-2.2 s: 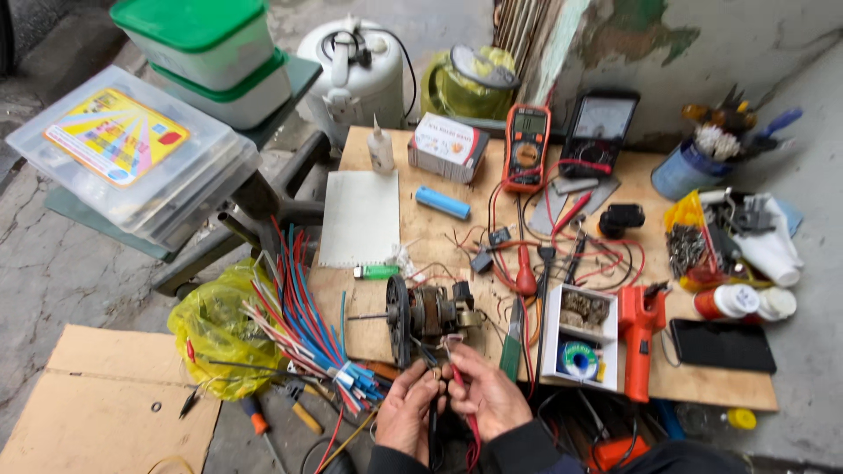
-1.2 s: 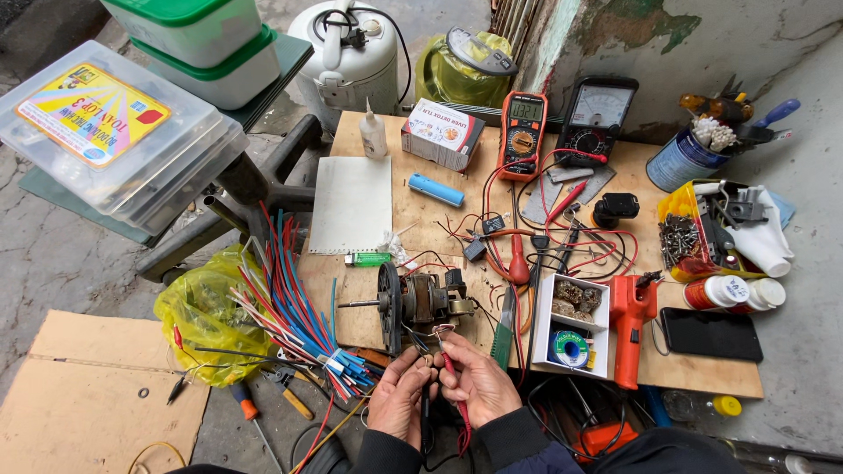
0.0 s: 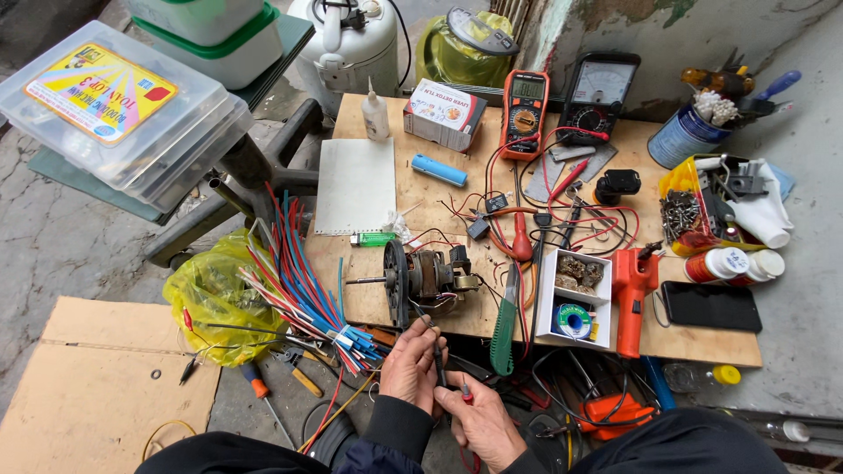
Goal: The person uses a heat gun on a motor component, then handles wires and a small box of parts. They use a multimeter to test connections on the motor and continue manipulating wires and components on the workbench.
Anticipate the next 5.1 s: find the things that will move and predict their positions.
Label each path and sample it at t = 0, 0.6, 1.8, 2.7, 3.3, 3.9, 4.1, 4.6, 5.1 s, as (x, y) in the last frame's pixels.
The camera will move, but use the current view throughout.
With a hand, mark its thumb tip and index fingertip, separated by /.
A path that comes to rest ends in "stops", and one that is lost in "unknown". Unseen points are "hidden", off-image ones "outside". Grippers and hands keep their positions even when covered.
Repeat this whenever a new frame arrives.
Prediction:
green-handled utility knife: (504, 324) (504, 324) (500, 322) (471, 360) (466, 361) (474, 358) stops
red multimeter probe: (466, 394) hidden hidden hidden hidden hidden hidden (406, 454) (406, 454)
thin motor lead wires: (427, 311) (431, 307) (437, 295) stops
left hand: (431, 334)/(426, 320) (425, 320)/(426, 317) (429, 302)/(428, 300) stops
right hand: (436, 388)/(430, 383) (453, 351)/(457, 330) (505, 303)/(505, 308) (452, 312)/(439, 297) (444, 316)/(435, 295) (454, 310)/(437, 298) (447, 317)/(437, 291) (451, 315)/(437, 297) (458, 314)/(446, 300)

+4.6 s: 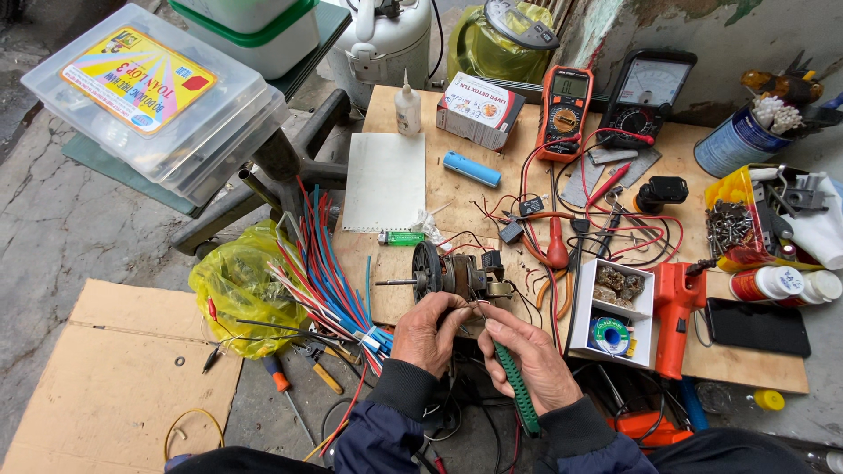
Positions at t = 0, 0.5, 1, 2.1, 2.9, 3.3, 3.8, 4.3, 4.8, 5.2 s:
green-handled utility knife: (512, 375) (514, 376) (501, 384) (501, 389) (501, 390) (508, 382) (501, 390) (504, 388) (501, 388) (510, 387)

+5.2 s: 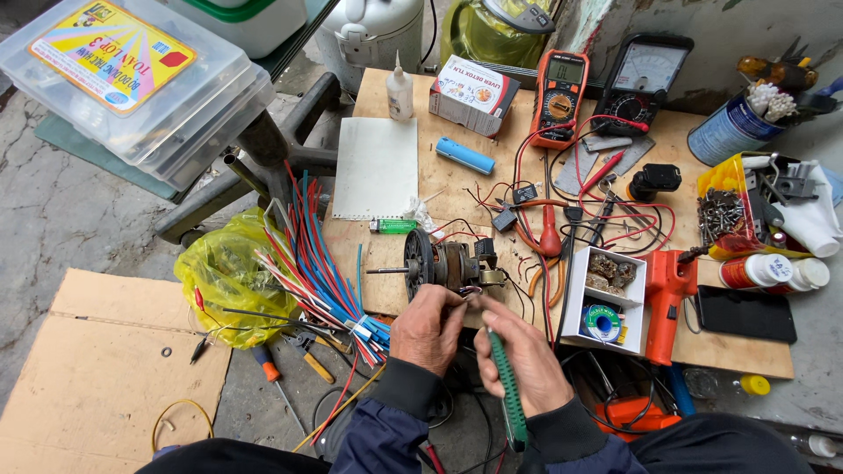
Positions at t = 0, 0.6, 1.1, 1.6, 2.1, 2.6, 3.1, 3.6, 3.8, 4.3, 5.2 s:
green-handled utility knife: (504, 375) (543, 280) (537, 267) stops
left hand: (460, 304)/(455, 308) (437, 304)/(435, 307) (441, 308)/(438, 307) (440, 306)/(438, 305) (442, 305)/(441, 306) (442, 305)/(441, 306) (441, 304)/(441, 304) (454, 315)/(457, 315) (462, 313)/(462, 314) (464, 309)/(464, 307) (462, 307)/(462, 307)
right hand: (492, 313)/(477, 295) (538, 268)/(537, 287) (482, 298)/(481, 284) (480, 299)/(477, 293) (488, 292)/(484, 293) (490, 293)/(486, 294) (492, 291)/(487, 294) (494, 292)/(486, 294) (494, 294)/(486, 295) (486, 300)/(487, 292) (492, 293)/(491, 291)

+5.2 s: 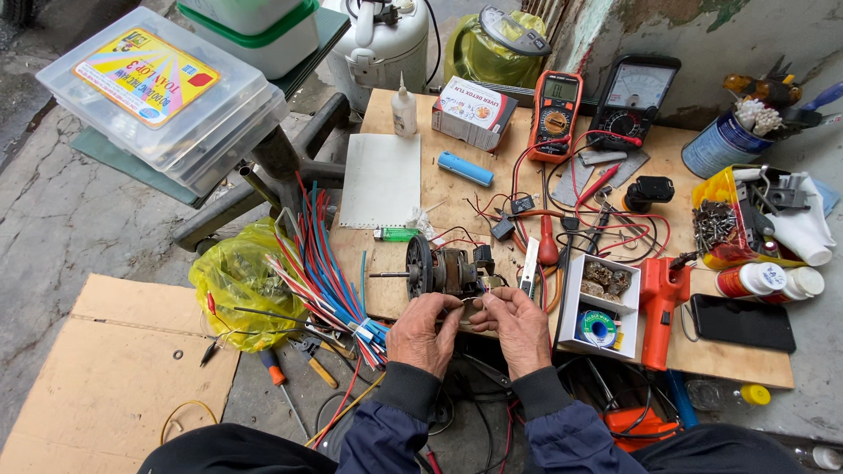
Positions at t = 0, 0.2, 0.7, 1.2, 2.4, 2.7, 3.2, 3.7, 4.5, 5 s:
right hand: (487, 297)/(486, 296) (486, 298)/(490, 293) (475, 304)/(478, 304) (471, 309)/(471, 304) (479, 302)/(486, 284) (481, 301)/(487, 283) (482, 299)/(486, 284) (481, 297)/(488, 291) stops

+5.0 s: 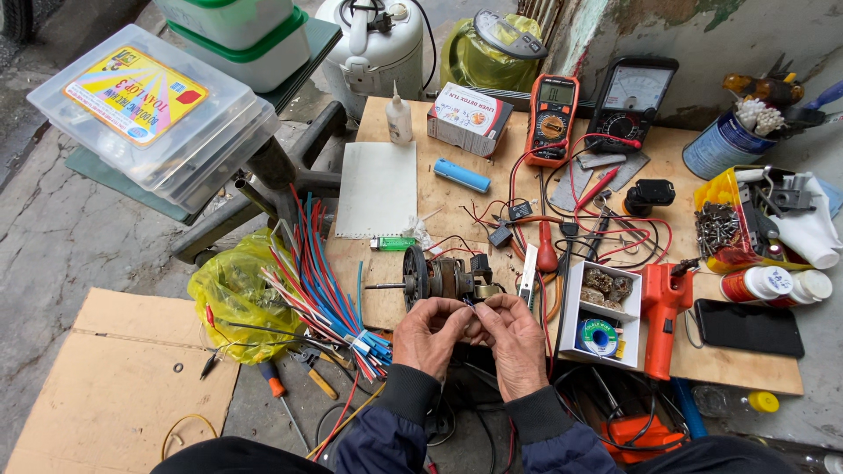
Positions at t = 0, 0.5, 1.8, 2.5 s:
left hand: (466, 311)/(466, 313) (462, 309)/(464, 314) (451, 302)/(452, 311) (457, 308)/(459, 306)
right hand: (480, 308)/(487, 304) (473, 315)/(469, 313) (471, 316)/(470, 316) (478, 310)/(475, 309)

